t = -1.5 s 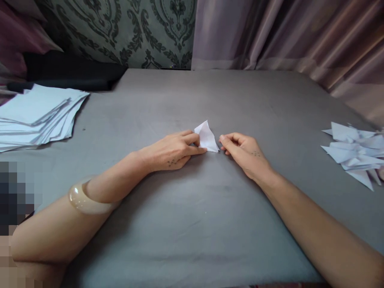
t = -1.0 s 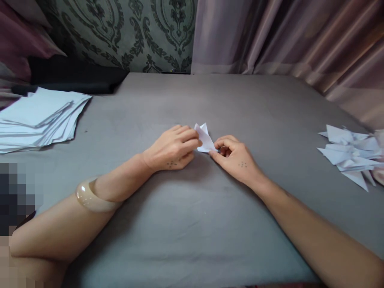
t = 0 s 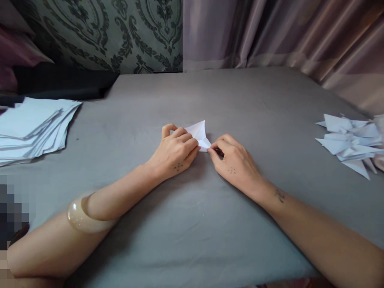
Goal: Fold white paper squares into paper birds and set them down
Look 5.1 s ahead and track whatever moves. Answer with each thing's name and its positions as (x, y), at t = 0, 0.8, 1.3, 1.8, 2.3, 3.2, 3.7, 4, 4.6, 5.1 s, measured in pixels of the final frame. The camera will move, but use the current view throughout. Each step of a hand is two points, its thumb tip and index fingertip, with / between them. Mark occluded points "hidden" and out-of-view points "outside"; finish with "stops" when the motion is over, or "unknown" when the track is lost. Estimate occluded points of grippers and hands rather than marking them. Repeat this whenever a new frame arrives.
left hand: (198, 146)/(194, 152) (201, 146)/(197, 149) (183, 145)/(190, 147) (198, 144)/(195, 130) (194, 148)/(197, 149) (189, 155)/(201, 154) (191, 154)/(207, 156) (192, 153)/(209, 154) (194, 154)/(210, 155) (188, 145)/(196, 138)
right hand: (212, 150)/(211, 153) (215, 152)/(202, 153) (214, 156)/(199, 153) (212, 156)/(196, 152) (212, 157)/(198, 157) (214, 148)/(213, 151) (217, 146)/(215, 152) (218, 147)/(216, 153) (215, 144)/(213, 147) (216, 138)/(214, 139)

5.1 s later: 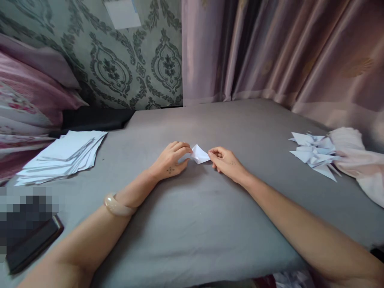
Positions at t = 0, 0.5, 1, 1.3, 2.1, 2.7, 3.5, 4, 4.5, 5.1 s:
partly folded white paper bird: (199, 155) (195, 143) (195, 152) (196, 154) (196, 150) (200, 151) (202, 155) (200, 161) stops
left hand: (187, 159)/(193, 154) (186, 144)/(186, 146) (188, 146)/(186, 149) (192, 149)/(192, 152) (190, 150)/(185, 140) (196, 154)/(197, 150) (199, 156)/(199, 157) (200, 160)/(198, 160) (201, 159)/(197, 159) (200, 158)/(199, 156)
right hand: (209, 153)/(208, 154) (217, 140)/(214, 141) (204, 157)/(207, 151) (203, 157)/(206, 150) (206, 155)/(204, 151) (209, 153)/(207, 150) (207, 154)/(205, 154) (202, 157)/(201, 158) (201, 163)/(202, 157) (200, 165)/(201, 154)

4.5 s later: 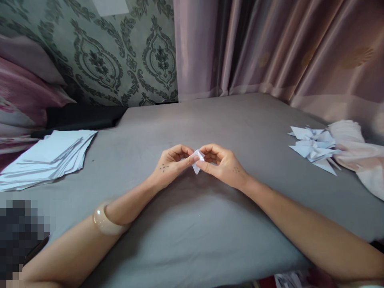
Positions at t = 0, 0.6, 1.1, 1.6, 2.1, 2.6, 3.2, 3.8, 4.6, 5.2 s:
partly folded white paper bird: (198, 160) (198, 160) (199, 154) (199, 156) (199, 158) (200, 160) (195, 148) (199, 148) (198, 150) (198, 152)
left hand: (198, 157)/(194, 158) (197, 156)/(195, 155) (197, 157)/(192, 154) (196, 155)/(196, 156) (198, 156)/(190, 158) (198, 160)/(199, 156) (195, 148)/(193, 151) (199, 157)/(192, 147) (198, 157)/(197, 156) (200, 155)/(199, 156)
right hand: (198, 162)/(199, 156) (198, 164)/(198, 153) (200, 158)/(204, 154) (203, 154)/(204, 156) (202, 155)/(206, 157) (202, 158)/(205, 148) (198, 158)/(204, 142) (203, 154)/(202, 155) (202, 157)/(202, 153) (201, 157)/(202, 156)

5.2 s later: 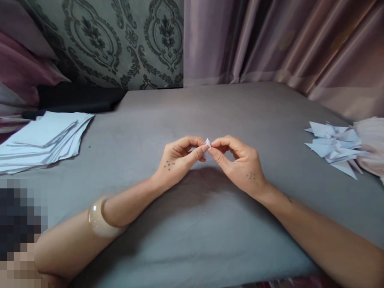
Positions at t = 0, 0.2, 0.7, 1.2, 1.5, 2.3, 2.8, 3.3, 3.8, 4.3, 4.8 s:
partly folded white paper bird: (208, 145) (207, 145) (207, 147) (207, 146) (206, 156) (204, 160) (205, 160) (207, 158) (211, 161) (207, 153) (205, 149)
left hand: (210, 149)/(208, 149) (209, 150)/(208, 148) (210, 152)/(209, 151) (208, 150)/(207, 149) (209, 149)/(207, 148) (208, 151)/(204, 146) (209, 153)/(202, 143) (213, 157)/(208, 157) (218, 167)/(213, 165) (214, 159)/(212, 162) (208, 151)/(206, 150)
right hand: (211, 150)/(212, 149) (210, 151)/(211, 150) (210, 151)/(211, 153) (209, 151)/(210, 150) (209, 150)/(210, 150) (208, 152)/(209, 143) (209, 152)/(210, 153) (211, 151)/(211, 151) (209, 148)/(213, 152) (212, 144)/(209, 157) (209, 151)/(209, 153)

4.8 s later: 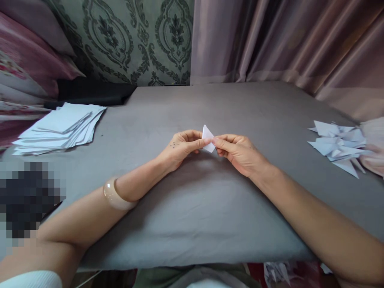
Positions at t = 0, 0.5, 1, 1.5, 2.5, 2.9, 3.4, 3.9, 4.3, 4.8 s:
partly folded white paper bird: (208, 139) (207, 145) (210, 139) (204, 145) stops
left hand: (211, 141)/(209, 141) (209, 137)/(203, 145) (209, 143)/(204, 146) (198, 141)/(199, 145) (203, 154)/(207, 147) (197, 145)/(200, 148) (194, 147)/(204, 149) (193, 146)/(202, 143) (195, 145)/(203, 143) (197, 145)/(203, 142)
right hand: (212, 140)/(212, 144) (209, 143)/(208, 147) (213, 144)/(212, 143) (213, 142)/(207, 148) (219, 147)/(206, 144) (218, 145)/(207, 148) (216, 141)/(209, 142) (212, 149)/(207, 145) (213, 150)/(208, 144) (210, 143)/(208, 144)

